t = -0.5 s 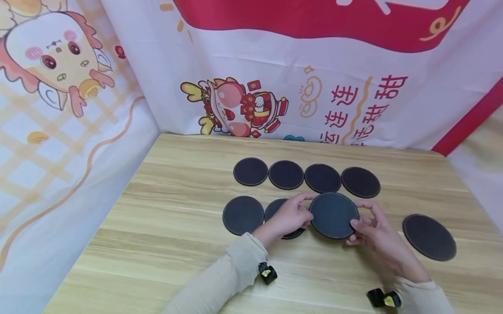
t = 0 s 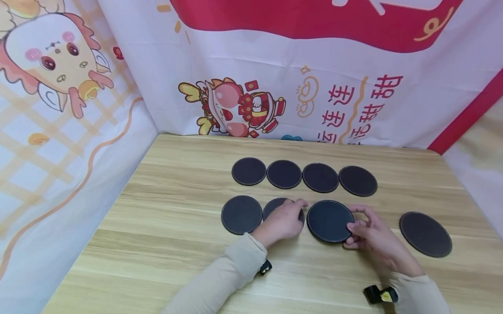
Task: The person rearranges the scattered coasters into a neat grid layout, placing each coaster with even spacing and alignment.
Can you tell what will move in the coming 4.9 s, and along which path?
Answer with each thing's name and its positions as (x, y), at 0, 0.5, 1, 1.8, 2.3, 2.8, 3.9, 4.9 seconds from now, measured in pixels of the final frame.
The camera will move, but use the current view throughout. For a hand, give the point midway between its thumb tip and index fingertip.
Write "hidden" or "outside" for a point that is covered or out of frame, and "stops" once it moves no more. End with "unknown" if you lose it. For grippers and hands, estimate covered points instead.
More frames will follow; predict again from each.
dark grey round coaster: (425, 234) (425, 234) (425, 234) (423, 232) (422, 232) (415, 231) (383, 218) (373, 225)
left hand: (300, 212) (300, 220) (300, 219) (344, 224) (399, 227) (401, 223) (356, 208) (345, 225)

